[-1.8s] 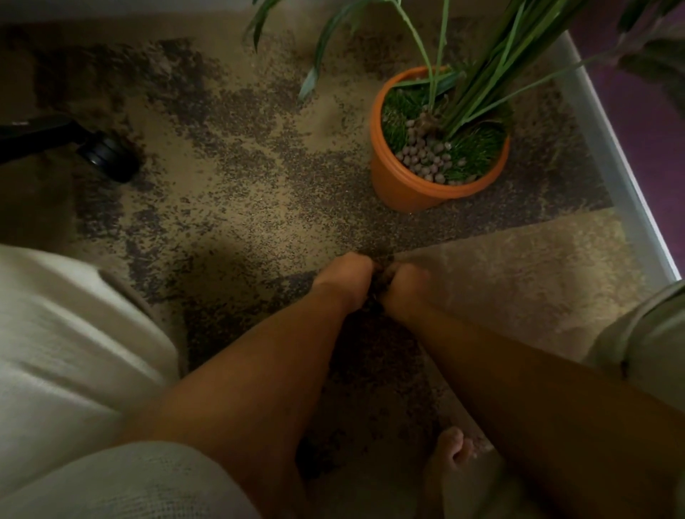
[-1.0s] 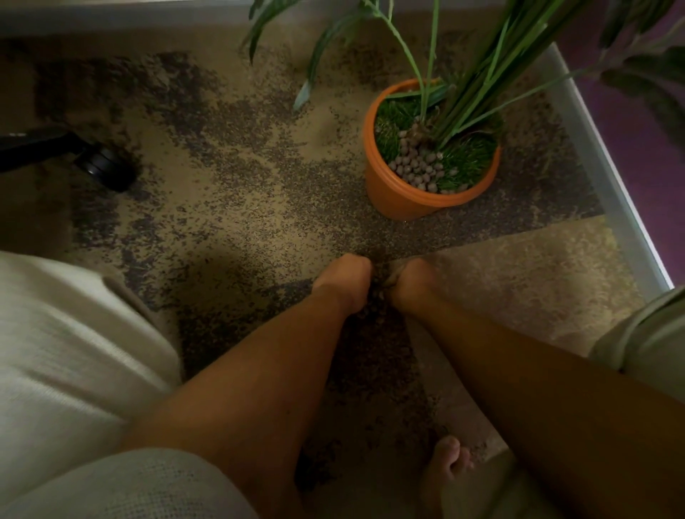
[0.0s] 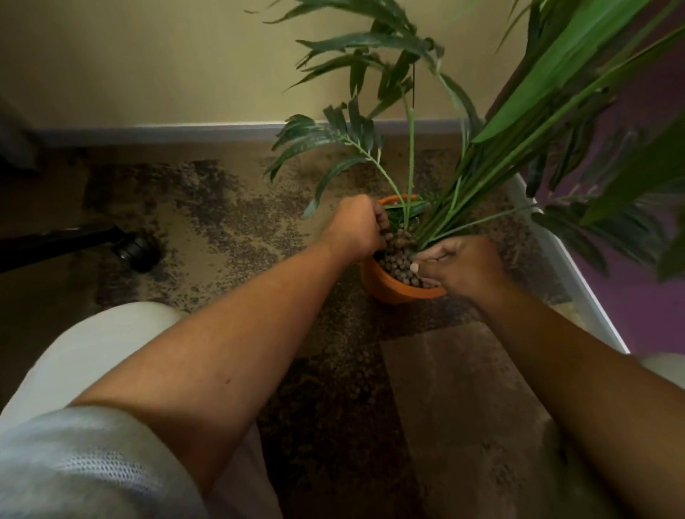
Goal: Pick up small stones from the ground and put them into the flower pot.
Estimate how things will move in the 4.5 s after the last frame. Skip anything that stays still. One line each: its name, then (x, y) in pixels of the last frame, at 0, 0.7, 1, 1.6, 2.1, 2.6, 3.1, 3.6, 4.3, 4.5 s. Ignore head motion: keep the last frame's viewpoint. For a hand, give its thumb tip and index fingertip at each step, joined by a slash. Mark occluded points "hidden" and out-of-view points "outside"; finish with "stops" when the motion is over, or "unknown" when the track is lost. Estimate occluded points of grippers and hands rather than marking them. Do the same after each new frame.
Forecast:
handful of small brown stones: hidden hidden hidden hidden hidden hidden hidden (375, 328) (362, 367) (361, 364)
left hand: (383, 240)/(383, 232) (349, 225)/(358, 220) (337, 225)/(343, 225) (341, 316)/(342, 302) (356, 357)/(365, 344) (362, 354)/(362, 349) (360, 345)/(362, 347) (337, 324)/(334, 325) stops
right hand: (411, 266)/(416, 260) (416, 265)/(419, 255) (421, 264)/(418, 246) (381, 321)/(375, 315) (389, 366)/(396, 364) (398, 352)/(398, 327) (401, 348)/(397, 333) (369, 340)/(363, 327) (357, 375)/(362, 368) (360, 369)/(359, 370)

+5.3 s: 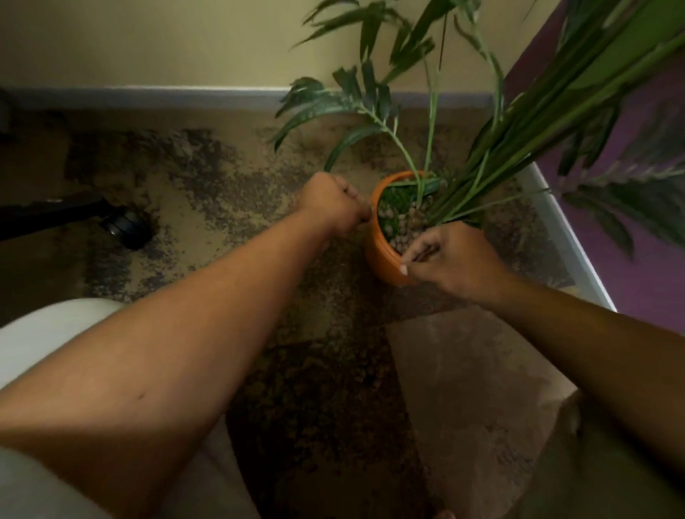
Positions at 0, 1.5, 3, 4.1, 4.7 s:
left hand: (369, 220)/(361, 217) (359, 344)/(355, 338) (345, 345)/(350, 340) (402, 192)/(401, 197) (383, 173)/(370, 202)
right hand: (401, 269)/(404, 269) (373, 341)/(371, 347) (371, 369)/(369, 365) (443, 249)/(435, 250) (452, 252)/(445, 254)

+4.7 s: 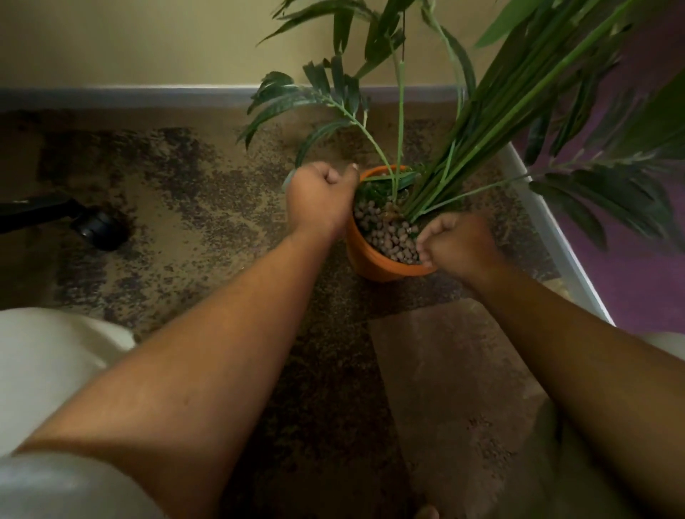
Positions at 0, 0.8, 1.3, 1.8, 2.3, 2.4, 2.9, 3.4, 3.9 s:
handful of small brown stones: hidden hidden (353, 342) (353, 347) (355, 307) (358, 292) (420, 239) (437, 238) (434, 231)
left hand: (353, 165)/(340, 195) (337, 363)/(343, 359) (343, 347)/(347, 348) (323, 331)/(330, 333) (342, 310)/(348, 305) (346, 298)/(350, 290) (368, 239)/(376, 236) (371, 224)/(380, 225) (365, 222)/(367, 227)
right hand: (427, 245)/(419, 246) (362, 360)/(366, 354) (342, 359)/(342, 350) (348, 363)/(347, 359) (345, 319)/(344, 312) (349, 305)/(347, 296) (403, 247)/(405, 241) (423, 240)/(424, 233) (417, 229)/(415, 228)

